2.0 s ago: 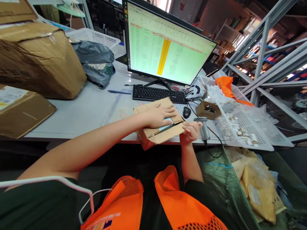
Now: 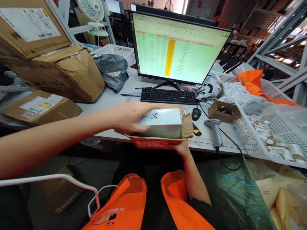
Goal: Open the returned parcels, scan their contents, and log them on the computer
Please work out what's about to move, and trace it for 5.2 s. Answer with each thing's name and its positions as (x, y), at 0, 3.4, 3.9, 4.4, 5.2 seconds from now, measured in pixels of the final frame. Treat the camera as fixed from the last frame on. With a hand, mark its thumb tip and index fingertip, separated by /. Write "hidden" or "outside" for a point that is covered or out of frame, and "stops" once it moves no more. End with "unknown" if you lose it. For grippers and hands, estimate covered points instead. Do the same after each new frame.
pale blue product box: (161, 123) (115, 106) (118, 104) (128, 105) (112, 108)
grey handheld barcode scanner: (215, 131) (215, 127) (217, 135) (190, 134) (219, 131)
left hand: (149, 128)/(159, 110) (126, 120)/(113, 111) (124, 117)/(119, 112) (135, 118)/(124, 113) (119, 122)/(102, 117)
right hand: (168, 143)/(173, 133) (218, 133)/(226, 131) (205, 141)/(208, 141) (185, 142)/(186, 142) (181, 105)/(182, 102)

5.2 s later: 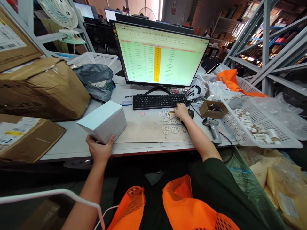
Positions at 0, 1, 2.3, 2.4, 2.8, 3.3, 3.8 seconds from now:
pale blue product box: (104, 122) (100, 124) (105, 123) (104, 123) (103, 124) (105, 123) (113, 124)
left hand: (114, 136)/(93, 134) (115, 136)/(91, 134) (115, 136)/(97, 135) (115, 136)/(97, 135) (115, 137)/(96, 136) (116, 136)/(96, 135) (119, 136)/(111, 132)
right hand: (175, 108)/(175, 106) (173, 106)/(175, 105) (170, 105)/(173, 102) (170, 107)/(173, 104) (169, 107)/(173, 105) (170, 107)/(173, 104) (167, 115)/(168, 111)

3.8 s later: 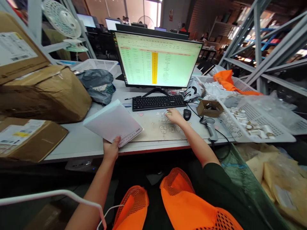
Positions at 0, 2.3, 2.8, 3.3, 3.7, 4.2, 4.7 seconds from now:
grey handheld barcode scanner: (210, 127) (209, 127) (206, 128) (204, 129) (209, 128) stops
taped cardboard parcel with white and yellow label: (29, 139) (23, 150) (127, 125) (110, 127) (94, 129) (104, 127) (106, 122)
left hand: (119, 135)/(112, 132) (32, 161)/(0, 159) (122, 132)/(111, 112) unknown
right hand: (165, 115)/(166, 112) (206, 130)/(212, 122) unknown

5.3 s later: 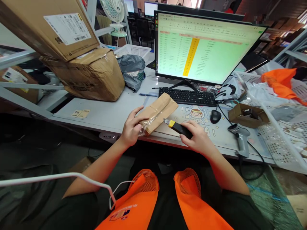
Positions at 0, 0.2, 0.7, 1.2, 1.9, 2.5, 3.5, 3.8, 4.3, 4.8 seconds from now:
taped cardboard parcel with white and yellow label: (156, 114) (157, 114) (160, 120) (155, 122) (155, 120) (154, 117) (158, 127) (157, 122) stops
black and yellow utility knife: (179, 128) (167, 131) (168, 130) (214, 108) (204, 126) stops
pale blue product box: hidden hidden hidden hidden hidden (157, 113) (160, 127) (160, 117) (162, 112) (161, 119)
left hand: (145, 124)/(148, 118) (152, 133)/(144, 115) (148, 139)/(138, 115) (143, 131)/(139, 111) (158, 111)/(149, 109) (154, 100)/(152, 101) (160, 109)/(157, 114) (164, 110)/(168, 106) (165, 115)/(174, 106) (165, 112)/(171, 106)
right hand: (182, 134)/(177, 125) (172, 136)/(167, 127) (172, 135)/(170, 124) (209, 112)/(212, 110) (167, 119)/(166, 111) (168, 123)/(169, 119) (161, 144)/(172, 139) (163, 126)/(172, 124) (167, 107)/(169, 115) (173, 119)/(175, 125)

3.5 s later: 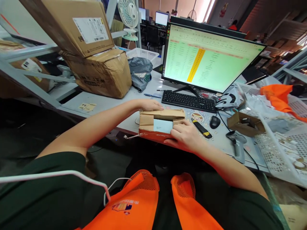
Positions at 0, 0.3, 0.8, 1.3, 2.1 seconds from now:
taped cardboard parcel with white and yellow label: (161, 125) (161, 120) stops
pale blue product box: (163, 126) (164, 116) (166, 112) (164, 119) (166, 119)
left hand: (164, 109)/(161, 114) (168, 109)/(172, 107) (168, 115)/(177, 108) (168, 112)/(174, 107) (154, 140)/(158, 131)
right hand: (163, 140)/(173, 137) (166, 124)/(174, 124) (171, 107)/(172, 115) (176, 120)/(177, 125) (181, 126)/(182, 128)

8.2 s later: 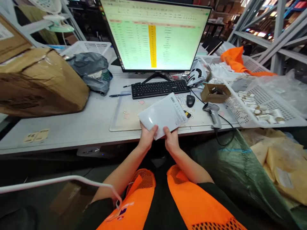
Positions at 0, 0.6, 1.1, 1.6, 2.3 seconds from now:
grey handheld barcode scanner: (213, 113) (213, 113) (213, 113) (213, 113) (196, 126)
pale blue product box: (163, 116) (166, 127) (164, 124) (151, 122) (131, 111)
left hand: (154, 124)/(143, 114) (150, 132)/(141, 114) (145, 128)/(145, 120) (125, 119)/(131, 114) (127, 117)/(129, 114)
right hand: (166, 126)/(172, 117) (178, 126)/(179, 117) (180, 132)/(177, 124) (180, 129)/(180, 121) (189, 133)/(188, 128)

